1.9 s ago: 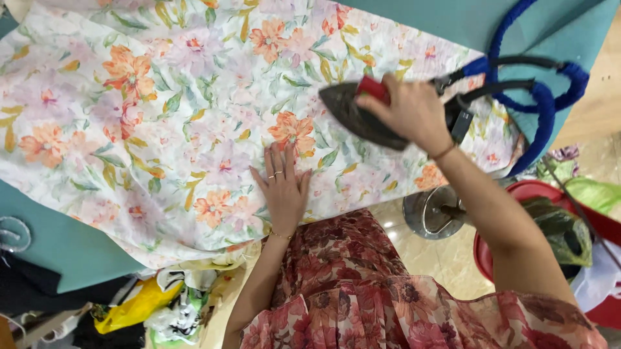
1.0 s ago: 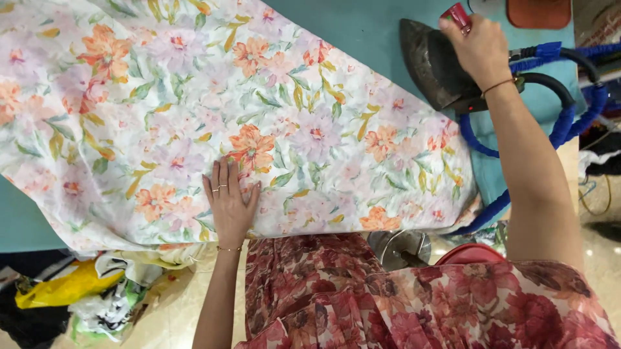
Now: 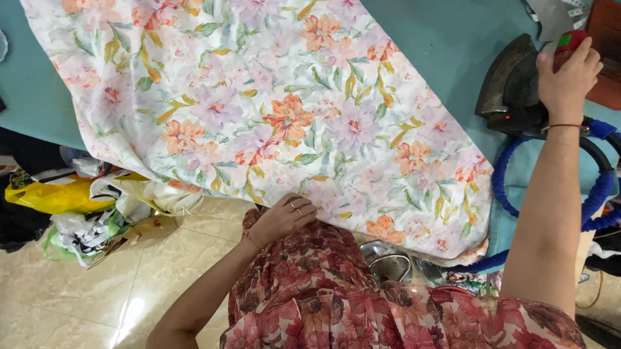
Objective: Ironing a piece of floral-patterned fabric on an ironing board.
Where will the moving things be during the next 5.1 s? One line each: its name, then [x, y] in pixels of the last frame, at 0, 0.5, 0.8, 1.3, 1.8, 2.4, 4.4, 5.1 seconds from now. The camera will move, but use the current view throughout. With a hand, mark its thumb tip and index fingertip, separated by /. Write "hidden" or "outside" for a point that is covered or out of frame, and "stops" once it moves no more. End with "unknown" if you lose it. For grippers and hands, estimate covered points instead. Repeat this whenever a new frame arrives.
white floral fabric: [257, 116] [256, 121] [249, 133] [261, 162] [259, 146] [269, 137] [250, 90] [228, 76]
steam iron with red handle and blue hose: [529, 82] [446, 67] stops
left hand: [304, 221]/[315, 211] [303, 218]/[312, 209] [326, 236]/[324, 231] [419, 293]/[420, 289] [222, 72]/[227, 55] outside unknown
right hand: [549, 67]/[589, 44] [440, 132]/[457, 111] [439, 162]/[454, 158] [589, 235]/[592, 236] [509, 221]/[532, 212] [369, 161]/[394, 147] [425, 96]/[436, 80] [390, 115]/[405, 102]

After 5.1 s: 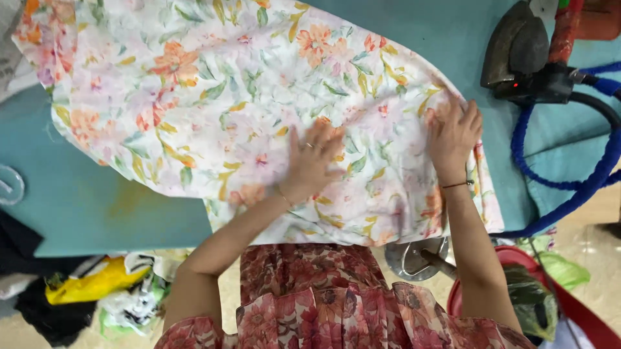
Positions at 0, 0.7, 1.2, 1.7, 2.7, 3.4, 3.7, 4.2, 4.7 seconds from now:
white floral fabric: [267, 121] [260, 140] [216, 128] stops
steam iron with red handle and blue hose: [529, 53] [529, 53] [529, 53] [469, 72] [230, 105] [205, 138] [204, 73] [200, 85] [230, 93]
left hand: [344, 172]/[337, 134] [340, 186]/[339, 174] [345, 189]/[337, 176] [346, 191]/[332, 161] [295, 188]/[277, 171] [240, 138]/[229, 121] [207, 112]/[188, 99] [199, 111]/[174, 93] [235, 138]/[221, 116]
right hand: [436, 118]/[450, 102] [458, 124]/[470, 120] [524, 63]/[543, 52] [515, 14]/[512, 26] [257, 51]/[269, 31] [256, 118]/[279, 108] [237, 41]/[269, 37] [210, 65]/[242, 59] [224, 69]/[253, 60]

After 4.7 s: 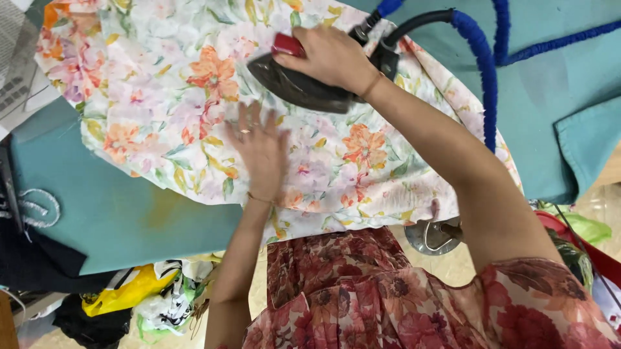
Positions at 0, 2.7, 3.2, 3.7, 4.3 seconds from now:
steam iron with red handle and blue hose: [303, 80] hidden [328, 136] [342, 75] [362, 116]
left hand: [287, 133]/[272, 113] [378, 206]/[374, 189] [375, 211]/[369, 193] [374, 211]/[369, 193] [379, 206]/[373, 191]

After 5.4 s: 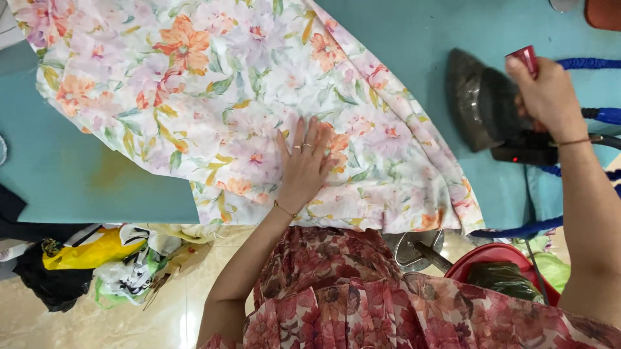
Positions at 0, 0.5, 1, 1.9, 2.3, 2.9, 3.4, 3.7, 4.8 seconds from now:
white floral fabric: [247, 111] [247, 111] [288, 104] [328, 125] [316, 117] [308, 109] [323, 109] [318, 109] [280, 105]
steam iron with red handle and blue hose: [495, 105] [522, 37] [530, 11] [530, 11] [530, 11] [530, 11] outside outside outside
left hand: [336, 161]/[326, 129] [363, 201]/[358, 166] [344, 182]/[344, 172] [335, 132]/[334, 124] [214, 31]/[202, 31] [196, 30]/[163, 25] [207, 64]/[181, 65] [181, 50]/[176, 57] [134, 49]/[119, 35]
right hand: [509, 63]/[517, 81] [530, 3]/[528, 31] [465, 61]/[495, 23] [534, 184]/[545, 186] [511, 179]/[514, 166] [509, 57]/[533, 36] outside [465, 4]/outside outside

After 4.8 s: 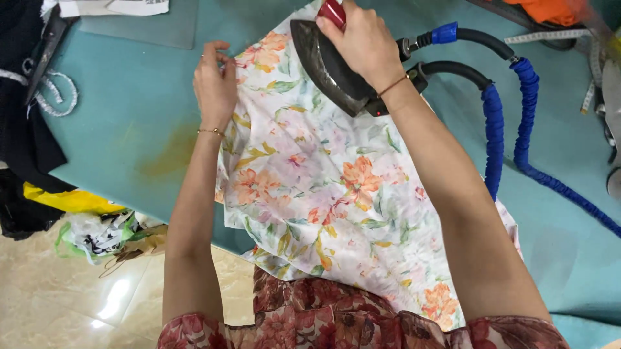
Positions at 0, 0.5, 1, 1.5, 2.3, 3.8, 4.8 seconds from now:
white floral fabric: [340, 179] [336, 178] [339, 180] [333, 178] [337, 185] [337, 161] [331, 162]
steam iron with red handle and blue hose: [338, 63] [327, 74] [334, 117] [337, 62] [349, 128] [353, 105] [306, 54]
left hand: [229, 61]/[223, 45] [233, 64]/[224, 51] [238, 82]/[229, 83] [241, 76]/[228, 68] [245, 97]/[248, 108] [300, 17]/outside [236, 86]/[217, 79]
right hand: [320, 22]/[340, 10] [314, 36]/[338, 32] [323, 95]/[347, 84] [328, 20]/[349, 17] [345, 97]/[371, 95] [337, 110]/[357, 102] [284, 22]/[309, 23]

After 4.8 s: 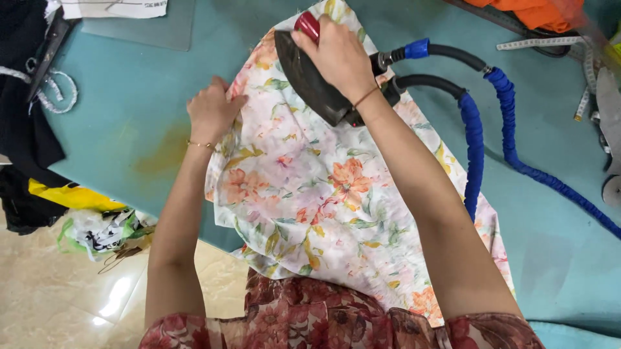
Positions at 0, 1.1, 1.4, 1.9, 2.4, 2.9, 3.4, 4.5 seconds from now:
white floral fabric: [340, 174] [317, 219] stops
steam iron with red handle and blue hose: [318, 73] [332, 125] [372, 221] [391, 223] [378, 252] [383, 261] [371, 194] [373, 241]
left hand: [245, 96]/[226, 89] [283, 167]/[282, 149] [345, 262]/[348, 243] [348, 302]/[353, 280] [345, 325]/[357, 296] outside/[357, 330] [343, 337]/[356, 316] [331, 331]/[346, 317]
right hand: [295, 35]/[321, 35] [319, 93]/[345, 90] [360, 210]/[384, 200] [386, 202]/[411, 198] [373, 237]/[399, 229] [371, 251]/[398, 238] [359, 169]/[387, 157] [367, 232]/[390, 222]

